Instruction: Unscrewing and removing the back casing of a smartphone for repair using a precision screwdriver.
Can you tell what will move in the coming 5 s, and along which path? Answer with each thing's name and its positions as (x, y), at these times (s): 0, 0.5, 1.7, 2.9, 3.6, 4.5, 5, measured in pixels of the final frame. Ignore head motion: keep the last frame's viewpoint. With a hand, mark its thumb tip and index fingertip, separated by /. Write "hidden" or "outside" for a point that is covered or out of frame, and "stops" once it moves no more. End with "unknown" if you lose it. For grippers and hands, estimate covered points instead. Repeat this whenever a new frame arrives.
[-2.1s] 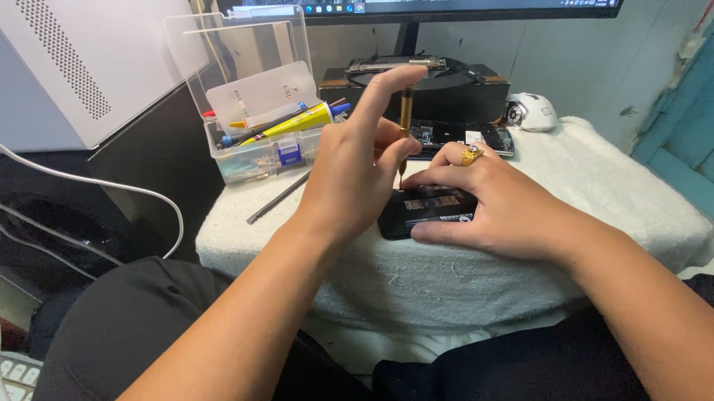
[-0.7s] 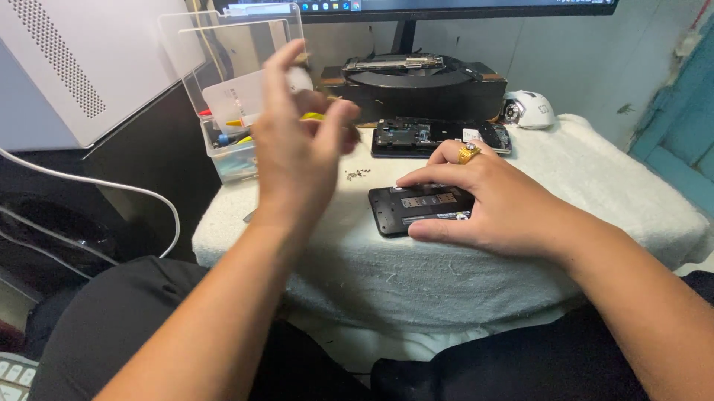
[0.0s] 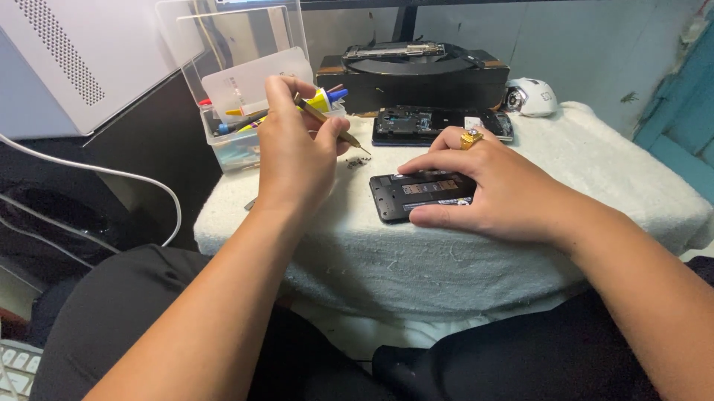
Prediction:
gold precision screwdriver: (329, 124) (329, 121) (383, 137) (354, 117) (363, 116) (367, 114) (373, 116)
left hand: (339, 121)/(315, 99) (340, 118)/(312, 96) (386, 127)/(363, 101) (363, 118)/(352, 60) (378, 119)/(372, 61) (375, 121)/(379, 62) (384, 127)/(390, 60)
right hand: (415, 218)/(400, 178) (417, 207)/(403, 173) (434, 172)/(439, 175) (417, 214)/(414, 181) (417, 220)/(407, 181) stops

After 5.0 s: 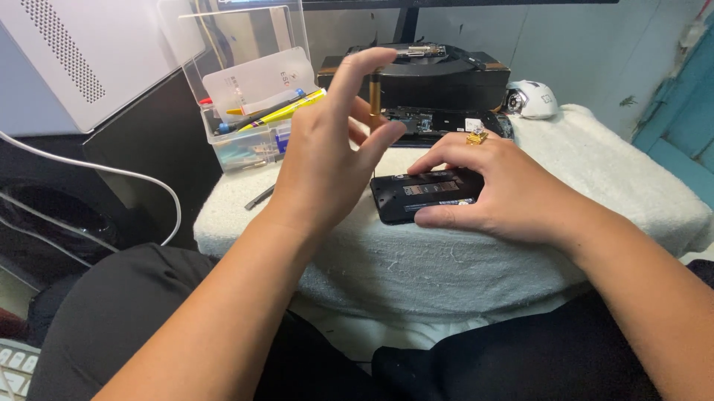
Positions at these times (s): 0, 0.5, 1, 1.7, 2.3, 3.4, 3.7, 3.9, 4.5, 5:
gold precision screwdriver: (375, 116) (311, 109) (312, 121) (321, 116) (315, 116) (382, 129) (385, 131) (386, 131) (362, 112) (375, 121)
black smartphone with exposed SIM slots: (440, 193) (440, 193) (440, 193) (440, 193) (440, 193) (440, 193) (440, 193) (440, 193) (440, 192) (450, 179)
left hand: (386, 127)/(393, 60) (327, 101)/(297, 82) (316, 111)/(292, 81) (315, 102)/(298, 61) (310, 100)/(296, 68) (378, 112)/(358, 91) (384, 114)/(361, 94) (385, 115)/(364, 95) (372, 96)/(342, 63) (388, 109)/(369, 72)
right hand: (419, 220)/(407, 181) (417, 218)/(410, 181) (417, 216)/(410, 180) (417, 216)/(410, 180) (416, 216)/(409, 180) (430, 179)/(428, 180) (431, 177)/(432, 186) (431, 178)/(433, 186) (431, 220)/(419, 167) (438, 197)/(439, 166)

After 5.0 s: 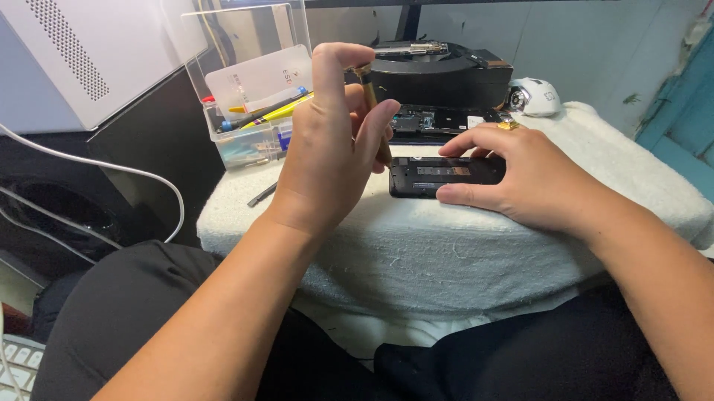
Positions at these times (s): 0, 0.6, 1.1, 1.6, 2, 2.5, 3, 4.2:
gold precision screwdriver: (376, 118) (388, 121) (392, 117) (393, 117) (324, 110) (333, 109) (388, 124) (361, 109)
left hand: (390, 106)/(370, 69) (402, 120)/(391, 71) (407, 129)/(404, 64) (397, 132)/(393, 59) (336, 105)/(311, 92) (348, 108)/(322, 93) (397, 116)/(369, 99) (367, 104)/(340, 59)
right hand: (440, 194)/(440, 163) (440, 195)/(440, 164) (439, 195)/(439, 164) (440, 196)/(438, 163) (440, 200)/(430, 168) (424, 187)/(420, 165) (434, 167)/(436, 166) (419, 197)/(417, 170)

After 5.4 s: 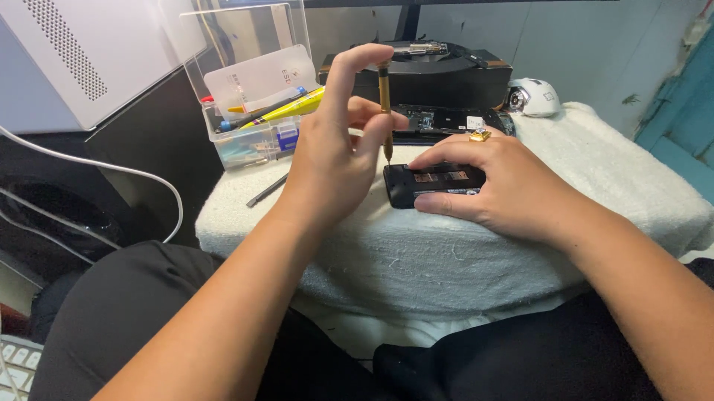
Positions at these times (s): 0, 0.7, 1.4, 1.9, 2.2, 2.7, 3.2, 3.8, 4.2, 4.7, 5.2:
gold precision screwdriver: (386, 109) (388, 110) (383, 109) (318, 100) (324, 116) (331, 119) (378, 124) (383, 130) (387, 131) (361, 107) (375, 116)
left hand: (382, 124)/(388, 60) (387, 126)/(388, 61) (399, 129)/(385, 61) (333, 99)/(307, 69) (330, 105)/(311, 108) (340, 112)/(321, 112) (382, 110)/(367, 119) (392, 117)/(375, 126) (400, 121)/(377, 123) (375, 112)/(349, 51) (389, 119)/(374, 65)
right hand: (418, 204)/(409, 172) (416, 203)/(409, 172) (418, 204)/(410, 173) (418, 203)/(411, 173) (418, 203)/(411, 173) (418, 203)/(411, 173) (427, 179)/(422, 168) (430, 173)/(434, 183) (431, 176)/(438, 185) (419, 203)/(413, 173) (417, 204)/(412, 172)

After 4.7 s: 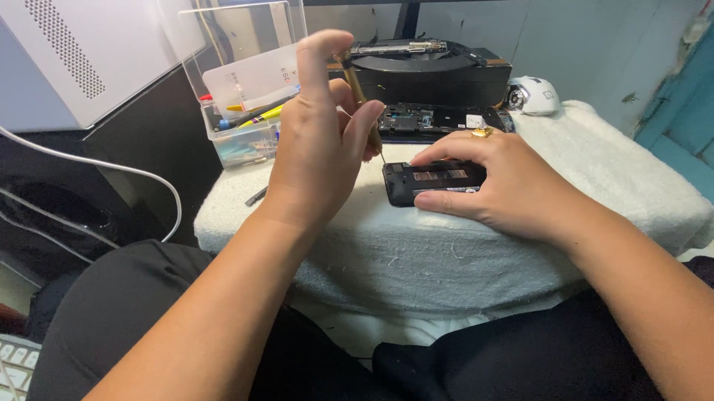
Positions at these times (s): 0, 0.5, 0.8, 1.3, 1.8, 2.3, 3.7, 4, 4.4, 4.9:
gold precision screwdriver: (360, 105) (374, 114) (377, 114) (314, 92) (327, 102) (331, 103) (425, 121) (422, 121) (417, 121) (415, 121)
left hand: (374, 109)/(348, 48) (388, 117)/(373, 62) (391, 118)/(377, 63) (319, 75)/(284, 41) (332, 89)/(299, 56) (337, 89)/(304, 57) (426, 137)/(439, 66) (426, 134)/(434, 66) (427, 133)/(428, 66) (429, 134)/(423, 67)
right hand: (418, 201)/(412, 171) (417, 201)/(411, 170) (417, 202)/(412, 170) (441, 201)/(433, 158) (450, 203)/(441, 155) (498, 199)/(473, 140) (492, 198)/(474, 149) stops

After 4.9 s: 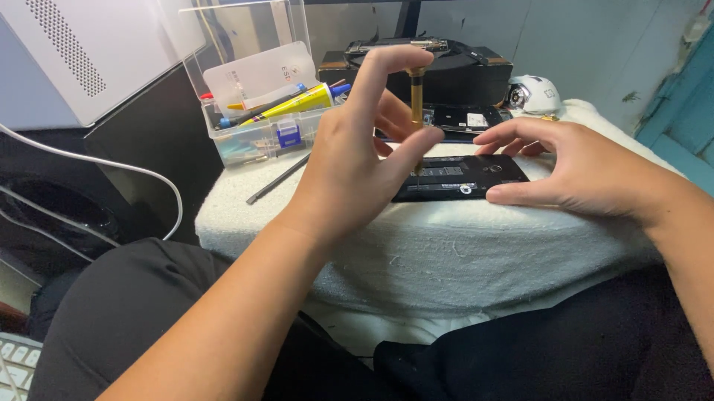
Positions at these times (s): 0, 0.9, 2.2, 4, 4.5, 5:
gold precision screwdriver: (417, 120) (423, 122) (347, 121) (368, 110) (372, 128) (367, 130)
black smartphone with exposed SIM slots: (457, 177) (457, 177) (459, 161) (465, 131) (455, 150) (449, 153)
left hand: (431, 133)/(426, 66) (436, 131)/(434, 63) (392, 122)/(362, 135) (414, 121)/(366, 135) (412, 141)/(370, 151) (405, 138)/(375, 153)
right hand: (493, 196)/(475, 151) (493, 197)/(475, 150) (498, 190)/(477, 111) unknown

